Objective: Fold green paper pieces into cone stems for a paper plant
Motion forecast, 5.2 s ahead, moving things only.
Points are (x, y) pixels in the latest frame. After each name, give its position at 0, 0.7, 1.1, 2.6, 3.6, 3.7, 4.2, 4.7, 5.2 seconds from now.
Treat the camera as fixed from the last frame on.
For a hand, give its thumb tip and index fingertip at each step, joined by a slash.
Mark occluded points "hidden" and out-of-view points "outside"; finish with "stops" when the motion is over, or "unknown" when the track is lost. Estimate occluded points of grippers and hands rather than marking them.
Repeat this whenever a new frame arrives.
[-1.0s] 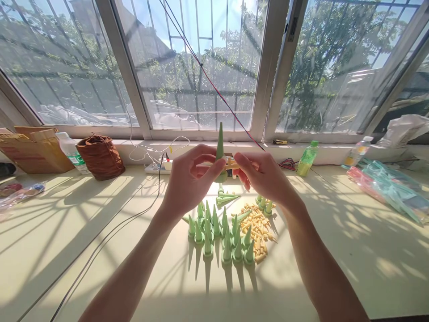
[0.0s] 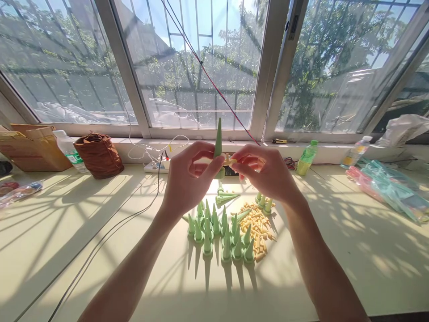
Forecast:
green cone spike: (219, 147) (222, 150) (224, 150) (229, 165) hidden hidden (262, 178) (259, 183) (259, 183)
green cone spike: (225, 199) (225, 199) (225, 199) (225, 199) (225, 199) (225, 199) (225, 199) (225, 199) (223, 189)
left hand: (228, 159)/(223, 155) (230, 163)/(227, 155) (228, 162)/(228, 156) (234, 173)/(232, 169) (235, 173)/(235, 173) (235, 174)/(235, 174) (231, 172)/(230, 172) stops
right hand: (230, 163)/(232, 164) (233, 164)/(237, 171) (232, 161)/(239, 173) (237, 150)/(236, 156) (241, 182)/(243, 178) (242, 183)/(244, 179) (242, 187)/(245, 183) unknown

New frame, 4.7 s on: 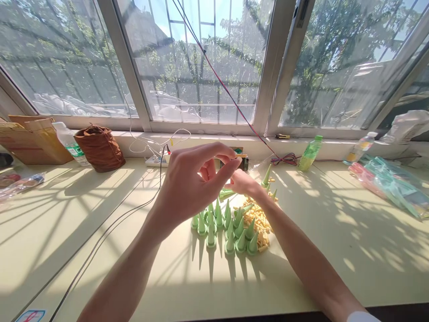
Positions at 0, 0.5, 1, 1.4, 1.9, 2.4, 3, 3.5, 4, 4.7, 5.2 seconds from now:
green cone spike: (227, 194) (227, 183) (227, 172) (227, 164) hidden hidden (238, 150) (229, 147) hidden (222, 206) (222, 206)
left hand: (236, 161)/(235, 164) (238, 162)/(235, 164) (236, 161)/(234, 163) (227, 153)/(221, 154) (224, 137)/(241, 152) (228, 146)/(237, 139) (232, 149)/(237, 145) (237, 160)/(234, 152) (234, 151)/(223, 135) (231, 210)/(229, 208) (231, 214)/(229, 210)

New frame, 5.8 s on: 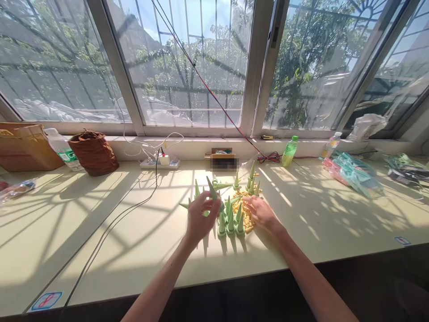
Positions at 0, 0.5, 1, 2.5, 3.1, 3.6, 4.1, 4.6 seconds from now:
green cone spike: (212, 189) (218, 171) (215, 152) (215, 152) (215, 150) (217, 150) (215, 147) (220, 149)
small yellow peg: hidden (236, 181) (221, 157) (223, 157) stops
left hand: (219, 201)/(219, 200) (226, 180)/(222, 182) (223, 159)/(219, 163) (224, 159)/(224, 161) (223, 156)/(222, 159) (225, 157)/(220, 160) (222, 155)/(218, 158) (224, 156)/(224, 155)
right hand: (248, 205)/(240, 201) (238, 185)/(237, 182) (220, 157)/(224, 156) (224, 158)/(227, 159) (223, 156)/(227, 158) (223, 154)/(230, 163) (225, 155)/(226, 158) (225, 151)/(229, 164)

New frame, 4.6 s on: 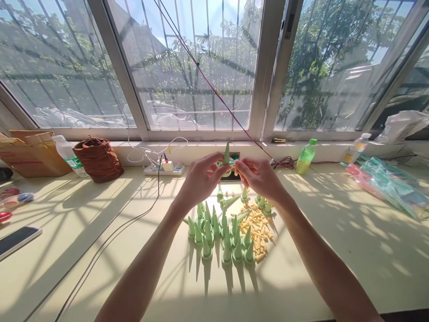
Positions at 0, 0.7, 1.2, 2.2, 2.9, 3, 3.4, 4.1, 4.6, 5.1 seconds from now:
right hand: (232, 162)/(238, 176) (233, 170)/(234, 167) (235, 161)/(242, 174) (233, 168)/(235, 177) (233, 166)/(234, 170) (231, 170)/(232, 165) (232, 165)/(237, 171) (233, 162)/(234, 167) (233, 166)/(230, 168) (234, 162)/(238, 175)

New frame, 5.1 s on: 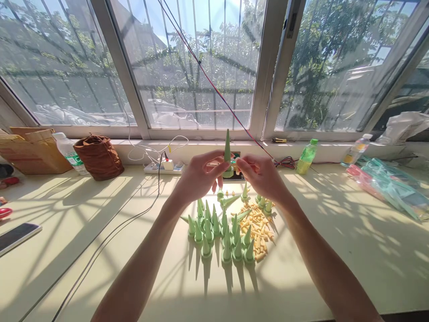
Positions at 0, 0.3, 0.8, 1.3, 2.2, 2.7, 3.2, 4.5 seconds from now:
green cone spike: (227, 152) (226, 150) (224, 154) (230, 153) (220, 156) (224, 154) (234, 155) (233, 167)
left hand: (233, 165)/(236, 158) (234, 164)/(235, 157) (230, 163)/(235, 161) (240, 168)/(241, 162) (226, 159)/(230, 165) (233, 163)/(234, 163) (234, 165)/(241, 152) (235, 168)/(235, 153)
right hand: (235, 160)/(239, 174) (235, 160)/(238, 172) (235, 163)/(236, 166) (240, 156)/(248, 173) (234, 165)/(230, 164) (237, 162)/(238, 172) (240, 156)/(246, 175) (239, 156)/(249, 174)

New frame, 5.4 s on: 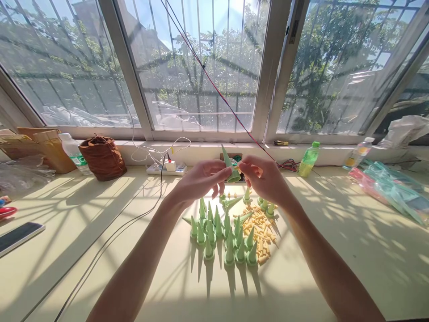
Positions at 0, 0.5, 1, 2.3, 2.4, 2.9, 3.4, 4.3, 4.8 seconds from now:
green cone spike: (228, 161) (234, 162) (231, 171) (228, 177) (228, 177) (225, 180) (227, 176) (226, 178) (230, 183)
left hand: (237, 175)/(232, 181) (237, 170)/(240, 163) (237, 170)/(235, 170) (237, 168)/(238, 163) (236, 167)/(238, 164) (238, 170)/(240, 170) (234, 166)/(235, 167) (239, 170)/(233, 166) (244, 173)/(240, 171)
right hand: (238, 164)/(241, 176) (240, 158)/(246, 176) (238, 163)/(240, 173) (229, 171)/(237, 182) (228, 172)/(236, 184) (226, 173)/(235, 185) (241, 164)/(248, 179) (247, 206)/(249, 210) (250, 212)/(242, 208)

